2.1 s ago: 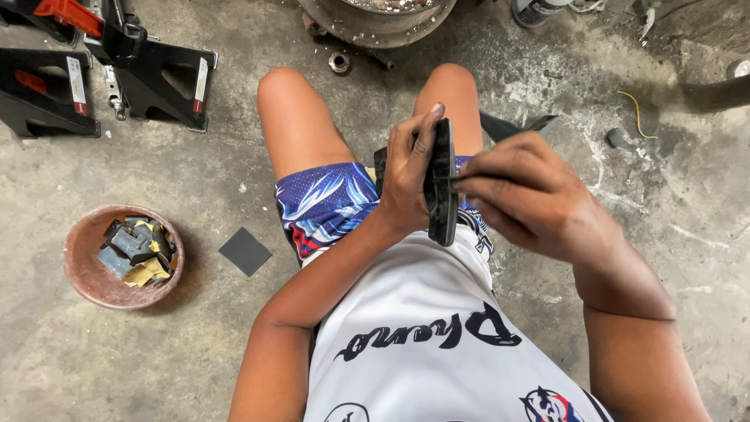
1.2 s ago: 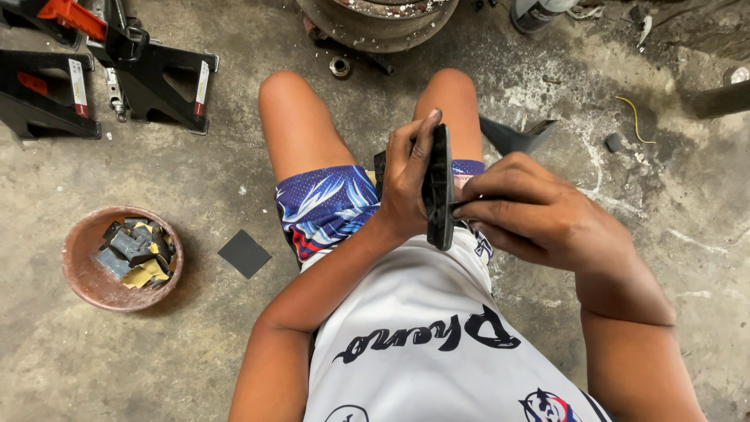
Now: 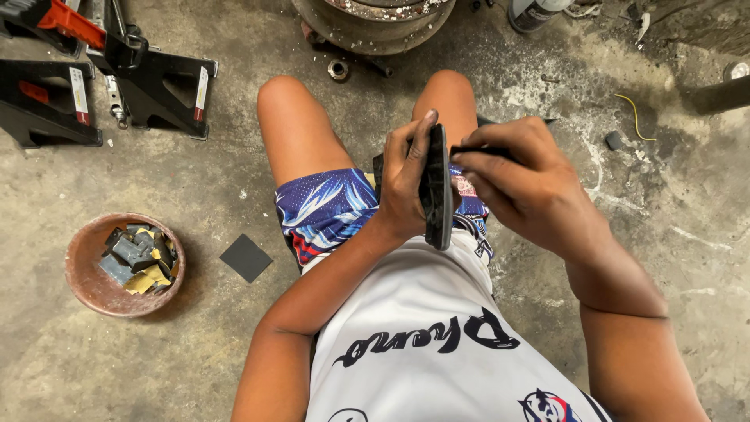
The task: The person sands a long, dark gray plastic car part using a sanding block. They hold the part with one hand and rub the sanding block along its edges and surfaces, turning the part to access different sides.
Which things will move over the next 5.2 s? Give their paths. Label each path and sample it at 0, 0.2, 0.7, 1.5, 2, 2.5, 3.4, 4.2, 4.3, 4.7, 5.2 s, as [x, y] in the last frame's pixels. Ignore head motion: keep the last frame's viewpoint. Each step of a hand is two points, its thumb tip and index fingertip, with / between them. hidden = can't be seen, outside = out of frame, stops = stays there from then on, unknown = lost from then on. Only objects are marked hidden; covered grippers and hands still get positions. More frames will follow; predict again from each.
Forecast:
long dark gray plastic car part: [436, 188] [433, 186] [436, 186] [432, 174] [433, 170] [434, 170] [433, 172] [429, 173] [417, 168] [396, 168] [386, 179]
dark gray sandpaper piece: [475, 151] [476, 147] [469, 179] [471, 194] [460, 202] [471, 201] [459, 224] [477, 178] [462, 241] [435, 197] [419, 203]
left hand: [461, 174]/[427, 109] [457, 176]/[423, 113] [469, 190]/[426, 114] [459, 166]/[419, 100] [458, 164]/[421, 96] [460, 163]/[423, 97] [453, 160]/[418, 97] [464, 172]/[422, 101] [445, 163]/[406, 96] [409, 273]/[372, 114] [408, 269]/[373, 116]
right hand: [469, 178]/[462, 161] [467, 174]/[463, 161] [463, 208]/[454, 188] [472, 226]/[455, 198] [468, 233]/[451, 207] [465, 224]/[456, 201] [458, 249]/[448, 229] [447, 206]/[445, 189] [465, 270]/[451, 251] [448, 211]/[431, 186] [418, 214]/[418, 199]

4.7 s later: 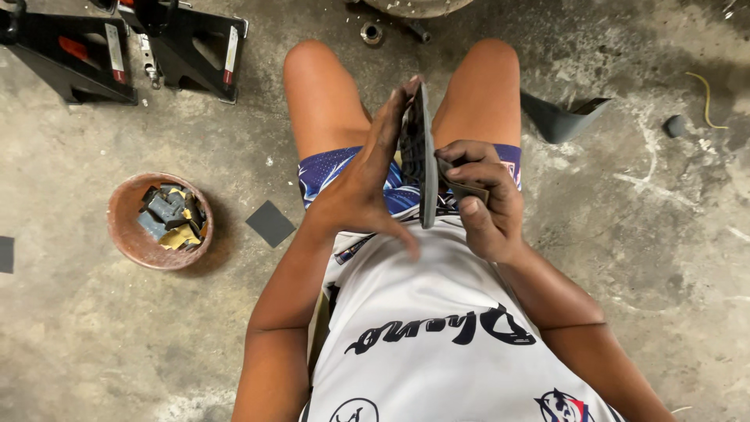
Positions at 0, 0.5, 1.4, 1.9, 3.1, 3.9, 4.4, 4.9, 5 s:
long dark gray plastic car part: [420, 152] [408, 164] [413, 157] [419, 156] [410, 151] [404, 152] [414, 160] [407, 158] [410, 172]
dark gray sandpaper piece: [459, 185] [441, 189] [441, 204] [451, 202] [478, 157] [429, 205] [448, 121] [435, 184] [437, 123]
left hand: [424, 260]/[398, 93] [423, 258]/[399, 94] [408, 268]/[413, 89] [414, 269]/[414, 89] [412, 260]/[398, 88] [404, 260]/[394, 85] [409, 265]/[407, 94] [400, 266]/[405, 104] [402, 263]/[407, 103]
right hand: [471, 201]/[456, 172] [440, 202]/[441, 186] [428, 202]/[422, 195] [434, 211]/[425, 197] [466, 165]/[464, 140] [426, 208]/[415, 197] [435, 145]/[428, 131] [420, 183]/[405, 171] [432, 150]/[415, 133]

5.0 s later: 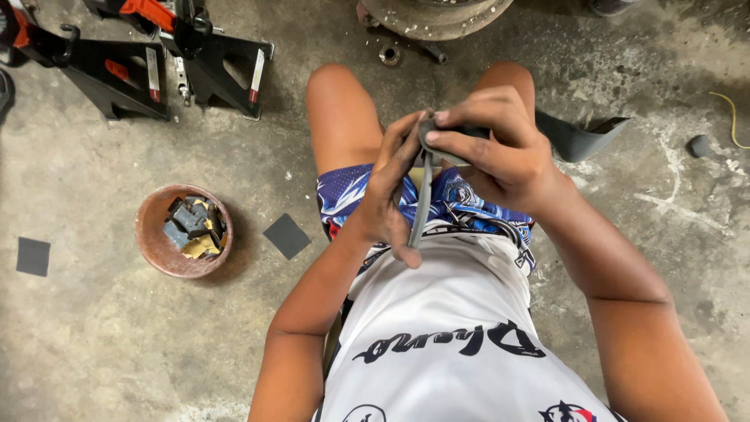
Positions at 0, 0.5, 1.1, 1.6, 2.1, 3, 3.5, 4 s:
long dark gray plastic car part: [424, 188] [429, 199] [439, 221] [428, 208] [431, 189] [415, 193] [421, 204] [438, 177]
dark gray sandpaper piece: [451, 141] [453, 145] [464, 179] [456, 189] [419, 265] [524, 17] [449, 158] [421, 210]
left hand: [415, 276]/[423, 121] [414, 296]/[434, 140] [421, 317]/[449, 165] [409, 297]/[436, 146] [413, 288]/[437, 135] [384, 275]/[432, 132] [391, 279]/[441, 140] [388, 268]/[448, 136]
right hand: [446, 167]/[430, 149] [464, 162]/[450, 139] [473, 182]/[463, 168] [460, 191]/[457, 180] [432, 218]/[419, 206] [521, 41]/[524, 5] [450, 159]/[477, 161] [427, 195]/[411, 198]

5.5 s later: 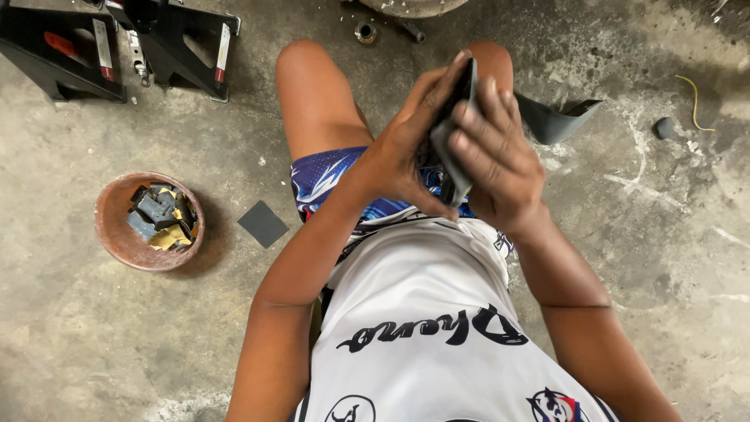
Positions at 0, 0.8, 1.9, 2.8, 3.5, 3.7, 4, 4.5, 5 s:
long dark gray plastic car part: [451, 115] [441, 73] [387, 124] [422, 137] [406, 131] [403, 123] [395, 116] [367, 116] [365, 121]
dark gray sandpaper piece: [449, 158] [442, 134] [458, 144] [449, 153] [443, 163] [418, 145] [407, 144] [460, 122] [404, 122]
left hand: [457, 223]/[452, 68] [471, 152]/[416, 12] [432, 136]/[391, 86] [432, 143]/[409, 109] [421, 142]/[396, 103] [406, 128]/[396, 105] [408, 122]/[388, 89] [361, 117]/[334, 108] [373, 135]/[371, 118]
right hand: [448, 166]/[450, 143] [465, 139]/[445, 117] [470, 156]/[468, 117] [456, 180]/[469, 155] [437, 161]/[446, 148] [446, 151]/[423, 135] [440, 152]/[418, 131] [470, 131]/[465, 104] [416, 115]/[407, 112]

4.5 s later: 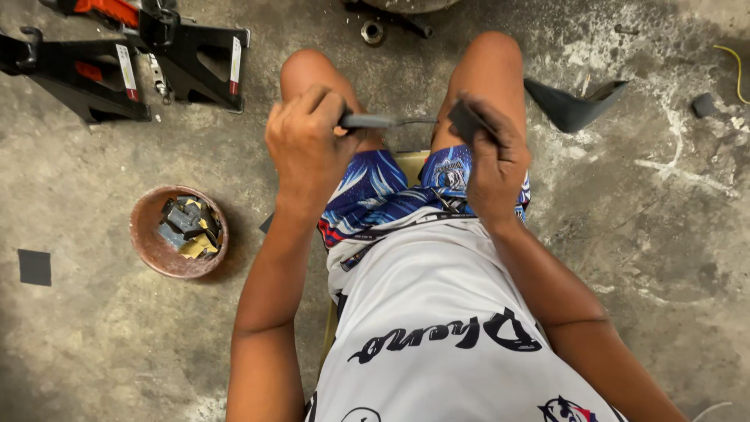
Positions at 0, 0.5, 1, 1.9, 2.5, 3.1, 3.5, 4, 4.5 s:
long dark gray plastic car part: [373, 122] [374, 125] [413, 117] [432, 88] [425, 86] [423, 94] [448, 46] [431, 53] [433, 52]
dark gray sandpaper piece: [469, 121] [412, 123] [503, 144] [584, 143] [483, 117] [523, 148] [532, 172] [477, 224] [482, 194]
left hand: [367, 123]/[339, 117] [382, 138]/[380, 121] [433, 196]/[429, 150] [459, 209]/[445, 180] [452, 190]/[437, 125] [454, 175]/[439, 152] [482, 176]/[472, 148] [479, 181]/[463, 154] [479, 195]/[464, 160]
right hand: [479, 129]/[472, 102] [424, 116]/[415, 113] [511, 154]/[507, 122] [621, 152]/[606, 97] [507, 125]/[486, 103] [546, 148]/[530, 99] [554, 211]/[550, 147] [453, 261]/[462, 225] [468, 229]/[447, 189]

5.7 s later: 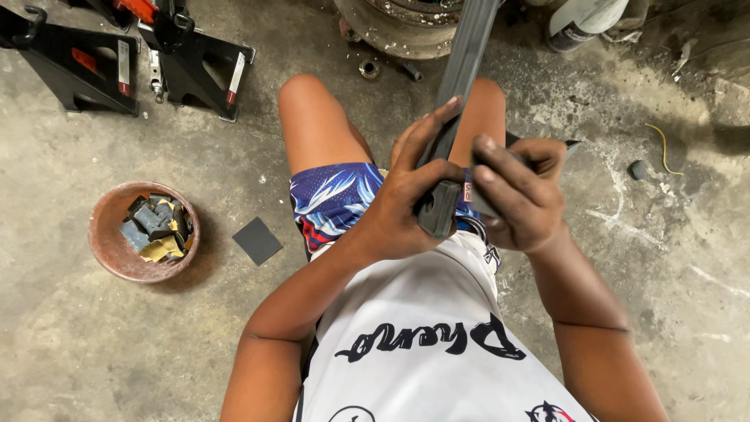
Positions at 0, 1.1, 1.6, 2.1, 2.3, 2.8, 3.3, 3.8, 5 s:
long dark gray plastic car part: [459, 80] [454, 75] [442, 73] [438, 72] [440, 74] [399, 60] [419, 64] [430, 65] [416, 64]
dark gray sandpaper piece: [483, 188] [573, 105] [484, 194] [482, 183] [483, 181] [445, 238] [459, 224] [459, 217] [456, 216]
left hand: [471, 227]/[469, 178] [455, 226]/[455, 186] [463, 203]/[458, 176] [459, 199]/[451, 172] [462, 203]/[452, 172] [443, 188]/[423, 159] [455, 200]/[439, 169] [456, 201]/[447, 175] [431, 178]/[435, 169]
right hand: [467, 210]/[468, 173] [607, 105]/[589, 90] [460, 204]/[471, 188] [458, 191]/[473, 192] [462, 189]/[476, 192] [427, 257]/[440, 249] [439, 212]/[455, 221] [442, 206]/[458, 215] [440, 207]/[450, 208]

